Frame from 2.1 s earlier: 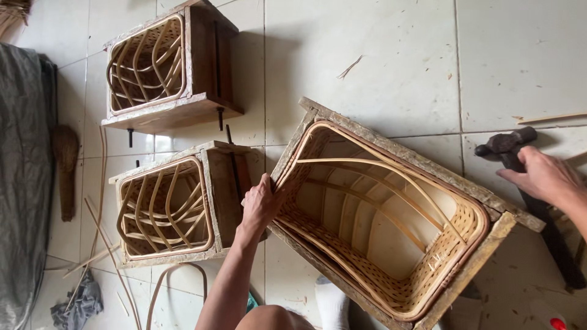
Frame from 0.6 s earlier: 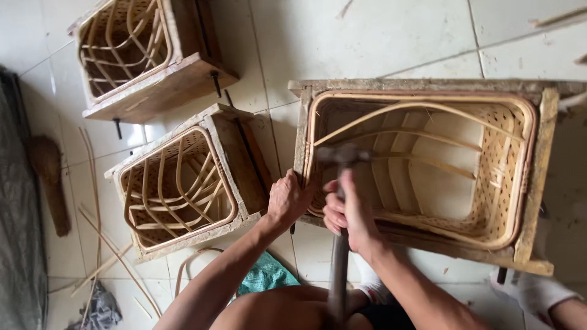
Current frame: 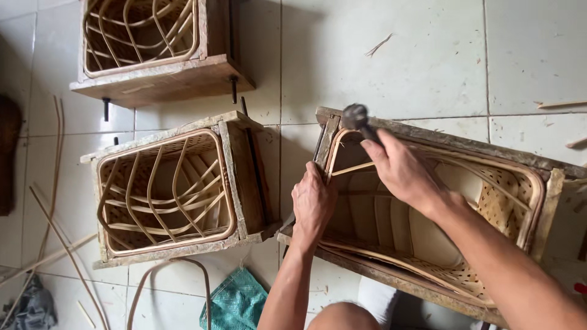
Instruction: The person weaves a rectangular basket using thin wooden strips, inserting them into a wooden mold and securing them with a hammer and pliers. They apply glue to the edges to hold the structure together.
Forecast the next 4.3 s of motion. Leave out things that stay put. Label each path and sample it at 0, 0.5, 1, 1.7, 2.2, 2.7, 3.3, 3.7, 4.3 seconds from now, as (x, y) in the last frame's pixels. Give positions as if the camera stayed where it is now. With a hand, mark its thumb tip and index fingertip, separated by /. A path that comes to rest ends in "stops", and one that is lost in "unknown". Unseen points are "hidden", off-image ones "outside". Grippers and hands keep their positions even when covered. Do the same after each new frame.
hammer: (385, 160) (358, 154) (497, 296) outside outside outside (556, 269) (564, 247) (586, 204)
wooden mold with woven basket: (431, 218) (425, 217) (407, 206) (399, 205) (400, 201) (407, 218) (412, 220) (387, 217) (413, 211)
left hand: (330, 176)/(317, 176) (331, 177)/(315, 176) (351, 177)/(350, 157) (413, 290)/(426, 266) (416, 290)/(430, 268) (475, 217)/(474, 182) (484, 173)/(470, 155) (454, 169)/(462, 146) (428, 149)/(428, 123)
right hand: (373, 145)/(376, 154) (355, 148)/(357, 157) (472, 292)/(466, 282) (546, 279)/(537, 283) outside/(522, 328) (567, 236)/(546, 225) (570, 255)/(570, 249) (517, 229)/(510, 219) outside/(586, 123)

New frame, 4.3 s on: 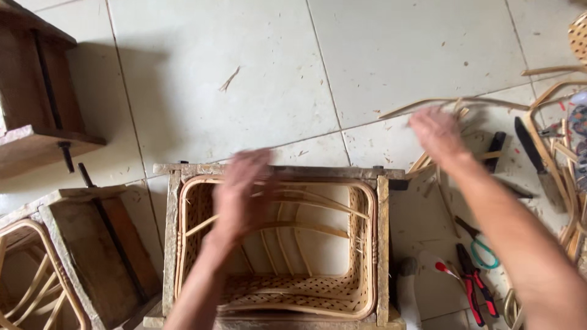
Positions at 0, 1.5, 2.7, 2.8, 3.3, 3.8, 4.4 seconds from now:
wooden mold with woven basket: (277, 248) (271, 249) (251, 255) (252, 254) (269, 247) (275, 241) (281, 234)
thin wooden strip: hidden (253, 228) (243, 215) (249, 214) (257, 215) (262, 197) (262, 197)
thin wooden strip: hidden (364, 168) hidden hidden hidden hidden (468, 126)
left hand: (282, 181)/(274, 158) (183, 248)/(160, 236) (184, 261)/(177, 240) (185, 260)/(178, 240) (189, 254)/(142, 237) (200, 255)/(182, 250) (194, 267)/(167, 250)
right hand: (418, 120)/(416, 121) (181, 234)/(167, 228) (184, 255)/(182, 244) (188, 252)/(187, 241) (203, 241)/(180, 234) (395, 133)/(399, 132) (455, 73)/(454, 71)

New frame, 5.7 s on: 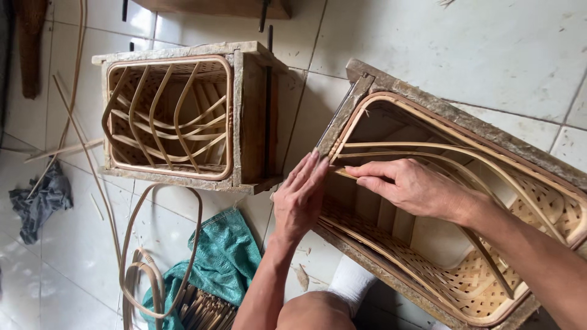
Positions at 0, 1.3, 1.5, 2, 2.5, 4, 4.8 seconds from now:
wooden mold with woven basket: (445, 211) (442, 198) (442, 198) (447, 211) (420, 201) (348, 147) (365, 178)
thin wooden strip: (440, 202) (408, 176) stops
left hand: (317, 181)/(325, 158) (371, 255)/(380, 212) (389, 285)/(414, 239) (401, 289)/(423, 255) (385, 273)/(402, 245) (291, 147)/(275, 147) unknown
right hand: (359, 182)/(345, 170) outside outside outside outside outside outside

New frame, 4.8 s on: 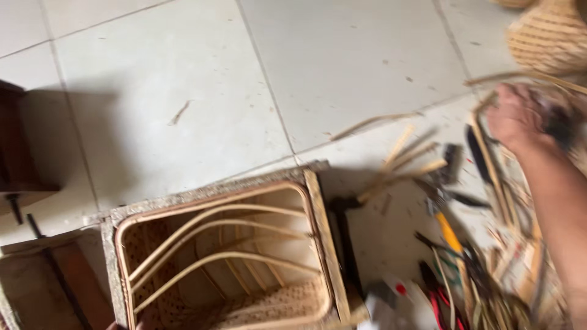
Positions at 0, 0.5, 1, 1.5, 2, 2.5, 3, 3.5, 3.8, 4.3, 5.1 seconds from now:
hammer: (346, 234) (346, 234) (346, 234) (346, 234) (346, 234) (346, 234) (346, 234) (346, 234) (346, 234) (346, 234) (375, 251)
wooden mold with woven basket: (225, 262) (242, 276) (229, 262) (208, 281) (207, 284) (191, 293) (221, 283) (220, 267) (219, 267) (224, 263) (220, 268)
thin wooden strip: hidden hidden (337, 248) (202, 290) (209, 287) (218, 291) (224, 290) (230, 268) stops

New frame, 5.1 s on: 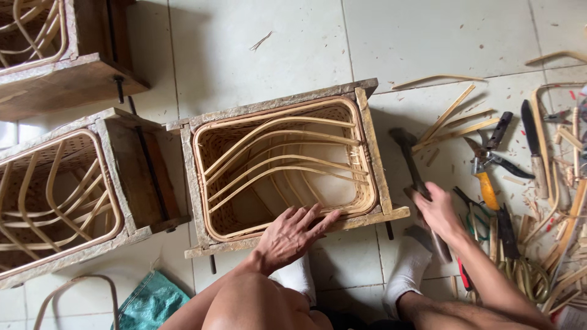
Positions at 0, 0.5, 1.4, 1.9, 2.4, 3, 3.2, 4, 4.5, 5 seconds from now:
hammer: (419, 188) (449, 242) (452, 152) (399, 151) (391, 136) stops
wooden mold with woven basket: (284, 167) (284, 165) (319, 180) (281, 185) (278, 169) (277, 165) (278, 165) (284, 179) stops
red-handled pliers: (464, 270) (464, 270) (464, 270) (464, 270) (464, 270) (464, 270) (472, 248) (480, 251) (356, 159) (320, 135)
left hand: (314, 232)/(337, 207) (324, 234)/(325, 204) (348, 100)/(345, 89) (338, 118)/(332, 102) (337, 109)/(335, 86) (330, 115)/(328, 85) (331, 114)/(330, 85) (340, 115)/(336, 83) (339, 108)/(343, 83) (334, 105)/(339, 85)
right hand: (415, 200)/(417, 198) (442, 246)/(436, 226) (456, 162)/(459, 156) (388, 151)/(396, 137) (525, 228)/(531, 221) (472, 263)/(490, 254) (471, 256)/(480, 250) (478, 260)/(485, 266) (377, 183)/(361, 173) (342, 157)/(334, 152)

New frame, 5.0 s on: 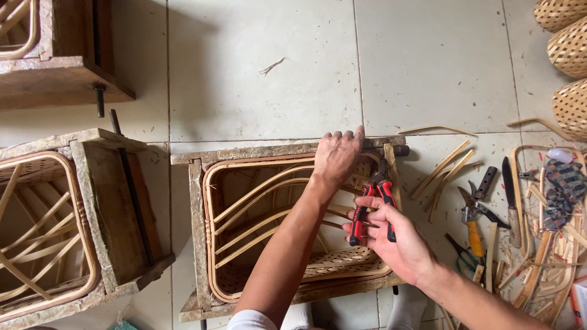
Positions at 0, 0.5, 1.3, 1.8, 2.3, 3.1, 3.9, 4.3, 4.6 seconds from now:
wooden mold with woven basket: (295, 225) (295, 228) (326, 232) (294, 214) (287, 219) (304, 215) (296, 217) (314, 216) (314, 216)
red-handled pliers: (376, 202) (380, 204) (502, 280) (458, 275) (466, 266) stops
short bent wooden strip: hidden hidden hidden hidden (477, 281) (440, 231) (391, 214) (388, 212) (381, 219)
left hand: (350, 147)/(357, 128) (349, 150)/(353, 139) (356, 187)/(337, 147) (326, 300)/(319, 268) (319, 300)/(320, 266) (335, 302)/(331, 274) (330, 303)/(328, 271) (337, 171)/(348, 143) (331, 154)/(358, 140)
right hand: (375, 213)/(360, 203) (383, 218)/(366, 210) (448, 256)/(454, 255) (438, 290)/(452, 288) (455, 264)/(461, 254) (445, 175)/(444, 155) (378, 166)/(374, 148) (373, 170)/(369, 154) (361, 170)/(358, 159)

